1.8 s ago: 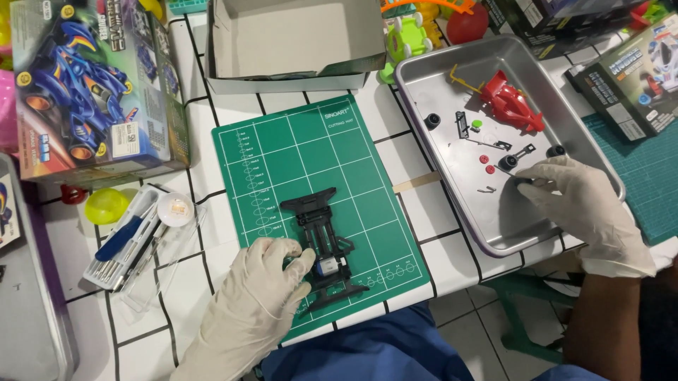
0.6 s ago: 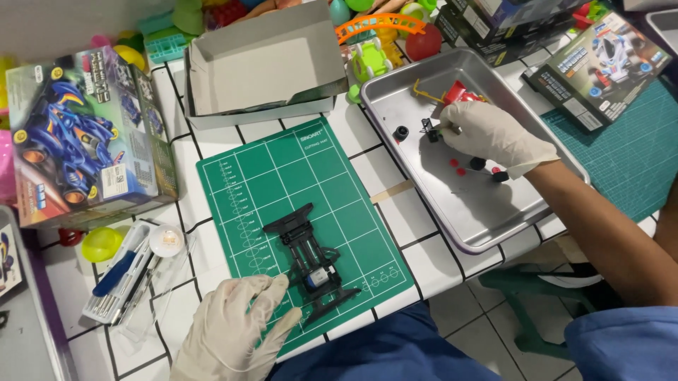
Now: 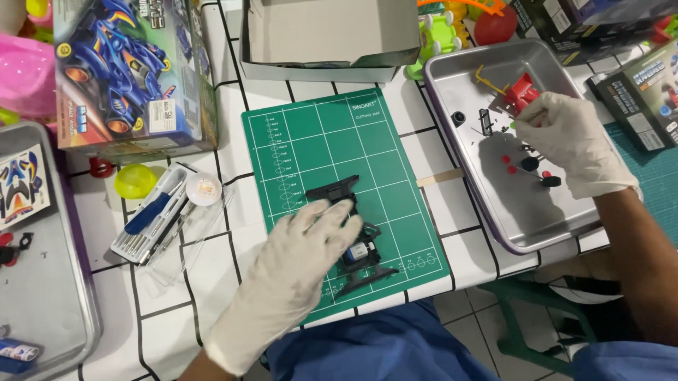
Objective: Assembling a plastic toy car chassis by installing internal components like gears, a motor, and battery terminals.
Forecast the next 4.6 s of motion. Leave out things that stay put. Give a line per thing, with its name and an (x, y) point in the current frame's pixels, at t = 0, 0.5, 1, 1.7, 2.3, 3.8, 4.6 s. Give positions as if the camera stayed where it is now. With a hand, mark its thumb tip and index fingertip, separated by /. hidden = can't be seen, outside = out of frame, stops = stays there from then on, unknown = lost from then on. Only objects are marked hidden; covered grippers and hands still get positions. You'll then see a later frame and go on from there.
black toy car chassis: (351, 235) (363, 236) (359, 243) (351, 255) (373, 271) (372, 273) (377, 269)
small green gear: (513, 126) (476, 197) hidden hidden hidden hidden hidden
thin metal axle: hidden hidden (392, 209) (404, 243) (400, 220) (406, 240) (387, 240)
left hand: (308, 251)/(351, 219) (371, 270)/(358, 212) (386, 218)/(391, 225) (363, 224)/(370, 232) (365, 237)/(353, 251) (355, 245)/(351, 235) (358, 239)/(368, 234)
right hand: (522, 129)/(520, 123) (482, 196)/(493, 189) (400, 224)/(412, 223) (406, 258)/(410, 255) (404, 237)/(405, 234) (424, 242)/(421, 238) (403, 244)/(404, 236)

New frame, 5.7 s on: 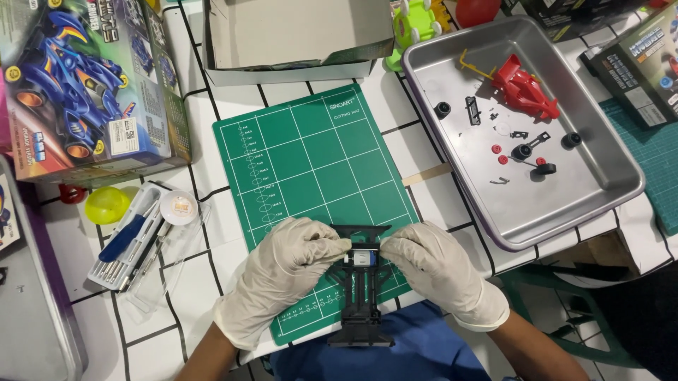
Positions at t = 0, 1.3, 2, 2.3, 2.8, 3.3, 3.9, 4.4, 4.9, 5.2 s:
left hand: (342, 249)/(354, 243) (350, 249)/(348, 247) (341, 251)/(343, 244) (343, 250)/(344, 244) (340, 252)/(345, 239) (345, 256)/(345, 247) (345, 254)/(347, 254) (346, 254)/(353, 259) (348, 251)/(352, 254) (338, 261)/(346, 250)

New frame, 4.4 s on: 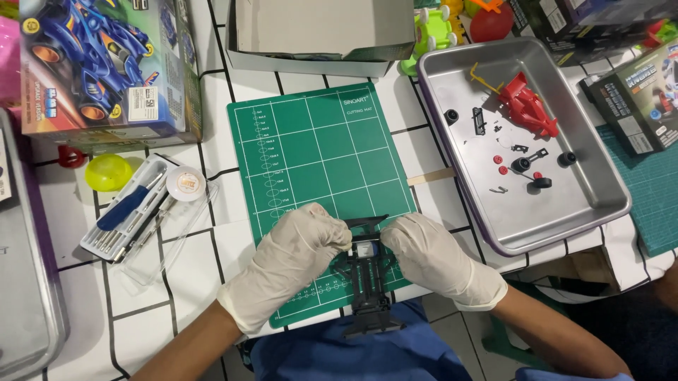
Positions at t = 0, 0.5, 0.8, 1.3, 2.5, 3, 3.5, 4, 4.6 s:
black toy car chassis: (368, 276) (367, 276) (363, 274) (361, 275) (355, 268) (354, 268) (353, 265) (349, 258) (350, 253)
small green gear: hidden hidden (348, 247) (349, 243) (354, 236) (363, 237) (359, 232) (357, 228) (357, 220)
thin metal axle: (367, 239) (366, 240) (367, 238) (371, 242) (372, 237) (379, 237) (379, 234) (373, 231) (375, 224)
left hand: (350, 245)/(357, 250) (352, 243)/(357, 246) (345, 249)/(354, 239) (357, 270)/(340, 240) (359, 242)/(368, 233) (337, 233)/(374, 229) (341, 230)/(376, 264) (348, 229)/(370, 256) (350, 223)/(368, 248)
right hand: (391, 241)/(389, 244) (390, 241)/(387, 242) (389, 246)/(386, 238) (409, 238)/(412, 251) (395, 233)/(383, 231) (393, 235)/(396, 244) (394, 237)/(387, 233) (392, 234)/(388, 234) (394, 230)/(395, 245)

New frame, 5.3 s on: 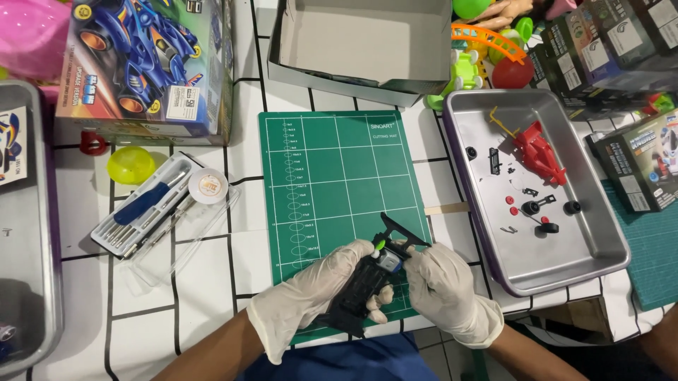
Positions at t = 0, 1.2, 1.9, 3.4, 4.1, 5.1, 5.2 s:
left hand: (377, 248)/(398, 271) (389, 254)/(400, 297) (389, 245)/(392, 289) (374, 240)/(401, 283) (374, 236)/(404, 275) (372, 247)/(385, 298) (372, 246)/(384, 301)
right hand: (416, 261)/(412, 259) (418, 269)/(418, 286) (410, 262)/(411, 275) (409, 268)/(410, 281) (410, 266)/(402, 268) (416, 260)/(429, 285) (415, 261)/(429, 285)

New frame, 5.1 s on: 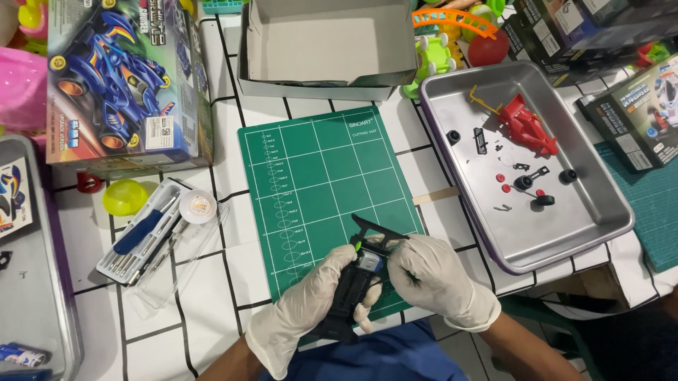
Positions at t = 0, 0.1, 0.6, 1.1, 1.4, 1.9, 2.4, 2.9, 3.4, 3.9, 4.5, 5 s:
left hand: (356, 244)/(374, 292) (356, 244)/(373, 296) (355, 242)/(390, 268) (361, 245)/(383, 281) (365, 254)/(393, 267) (372, 249)/(371, 290) (372, 244)/(373, 282) (348, 233)/(374, 285) (349, 234)/(372, 288) (346, 236)/(370, 234) (355, 245)/(382, 242) (362, 246)/(376, 262)
right hand: (401, 251)/(416, 274) (401, 252)/(416, 275) (392, 256)/(397, 269) (391, 258)/(388, 258) (393, 260)/(391, 251) (396, 260)/(385, 258) (397, 259)/(384, 260) (388, 261)/(382, 256) (384, 260)/(384, 252) (388, 258)/(386, 253) (391, 261)/(391, 260) (387, 267)/(389, 275)

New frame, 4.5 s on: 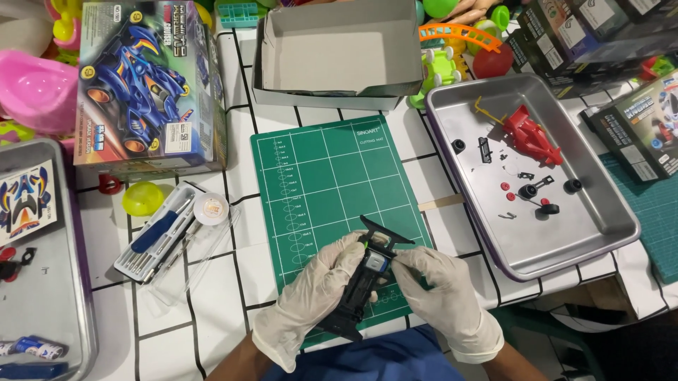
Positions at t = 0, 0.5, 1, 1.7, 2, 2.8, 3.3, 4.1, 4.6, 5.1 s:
small green gear: (364, 244) (365, 248) (366, 251) hidden hidden (362, 251) (365, 255) (357, 250) (353, 247) (346, 238)
thin metal axle: (383, 253) (384, 260) (385, 261) (382, 262) (381, 261) (380, 258) (383, 263) (375, 257) (374, 253) (367, 241)
left hand: (363, 245)/(388, 244) (369, 246)/(382, 262) (368, 252)/(390, 254) (365, 251)/(391, 263) (361, 250)/(382, 249) (365, 251)/(389, 256) (358, 265)/(368, 233) (352, 256)/(377, 244) (352, 249)/(379, 249) (339, 234)/(382, 243)
right hand: (397, 262)/(397, 262) (393, 268)/(395, 276) (396, 268)/(405, 283) (404, 272)/(408, 285) (399, 265)/(408, 282) (398, 262)/(414, 284) (398, 265)/(418, 285) (393, 264)/(410, 284) (393, 256)/(406, 277) (383, 244)/(405, 264)

